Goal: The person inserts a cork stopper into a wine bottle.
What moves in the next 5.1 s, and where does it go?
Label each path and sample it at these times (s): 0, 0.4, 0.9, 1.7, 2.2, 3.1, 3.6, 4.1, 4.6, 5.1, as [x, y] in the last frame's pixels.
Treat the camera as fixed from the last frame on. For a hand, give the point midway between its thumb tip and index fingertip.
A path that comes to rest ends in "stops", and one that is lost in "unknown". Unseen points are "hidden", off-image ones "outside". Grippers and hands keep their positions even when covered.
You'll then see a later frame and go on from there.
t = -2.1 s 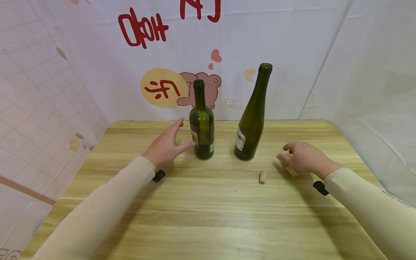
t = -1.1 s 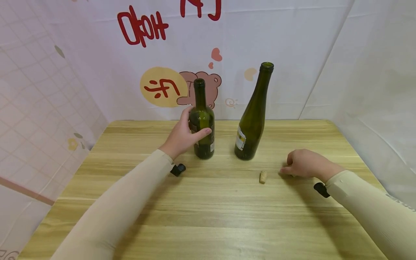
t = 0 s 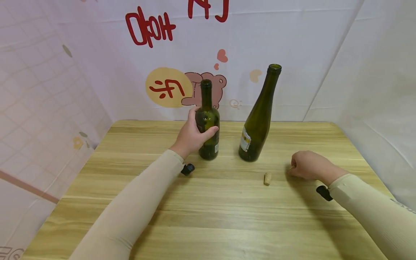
tan cork stopper: hidden hidden [278, 158] [259, 155] [245, 144] [230, 121] [225, 112] [222, 104] [219, 94] [217, 83]
right hand: [296, 173] [290, 167] [280, 162] [260, 159] [245, 148] [229, 126] [224, 116] [220, 108] [217, 96] [214, 85]

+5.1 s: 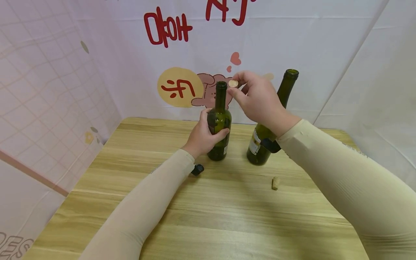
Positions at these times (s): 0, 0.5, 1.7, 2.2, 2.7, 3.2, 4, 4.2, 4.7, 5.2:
tan cork stopper: [233, 84] [230, 78] [224, 72] [221, 75] stops
right hand: [231, 87] [227, 81] [220, 74] [218, 78] stops

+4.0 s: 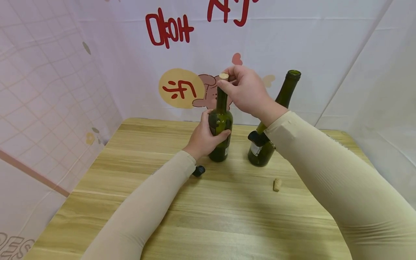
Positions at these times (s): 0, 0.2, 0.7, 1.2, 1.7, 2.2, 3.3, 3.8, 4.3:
right hand: [219, 81] [219, 81] [219, 81] [220, 81] [220, 81] [221, 86] [249, 97] [268, 107] [291, 103]

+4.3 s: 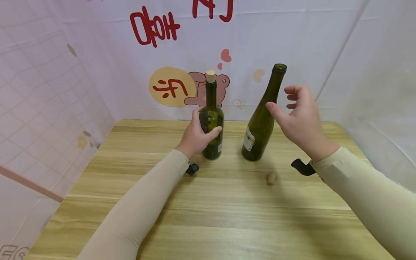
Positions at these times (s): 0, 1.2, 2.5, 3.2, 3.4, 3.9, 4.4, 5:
left hand: [213, 117] [214, 117] [212, 118] [252, 163] [256, 167] [265, 174] [271, 183] [273, 178]
right hand: [278, 97] [261, 111] stops

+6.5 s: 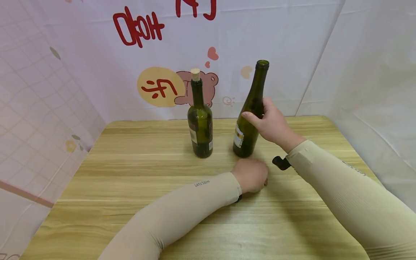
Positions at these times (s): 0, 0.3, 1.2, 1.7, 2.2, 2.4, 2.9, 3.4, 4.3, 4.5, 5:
tan cork stopper: hidden hidden [249, 156] [246, 137] [248, 112] [249, 100] [255, 73] [259, 57] [265, 50] [265, 50] [267, 53]
left hand: [263, 183] [259, 184] [245, 161] [244, 141] [245, 116] [249, 103] [256, 75] [261, 58] [266, 53] [266, 53] [268, 57]

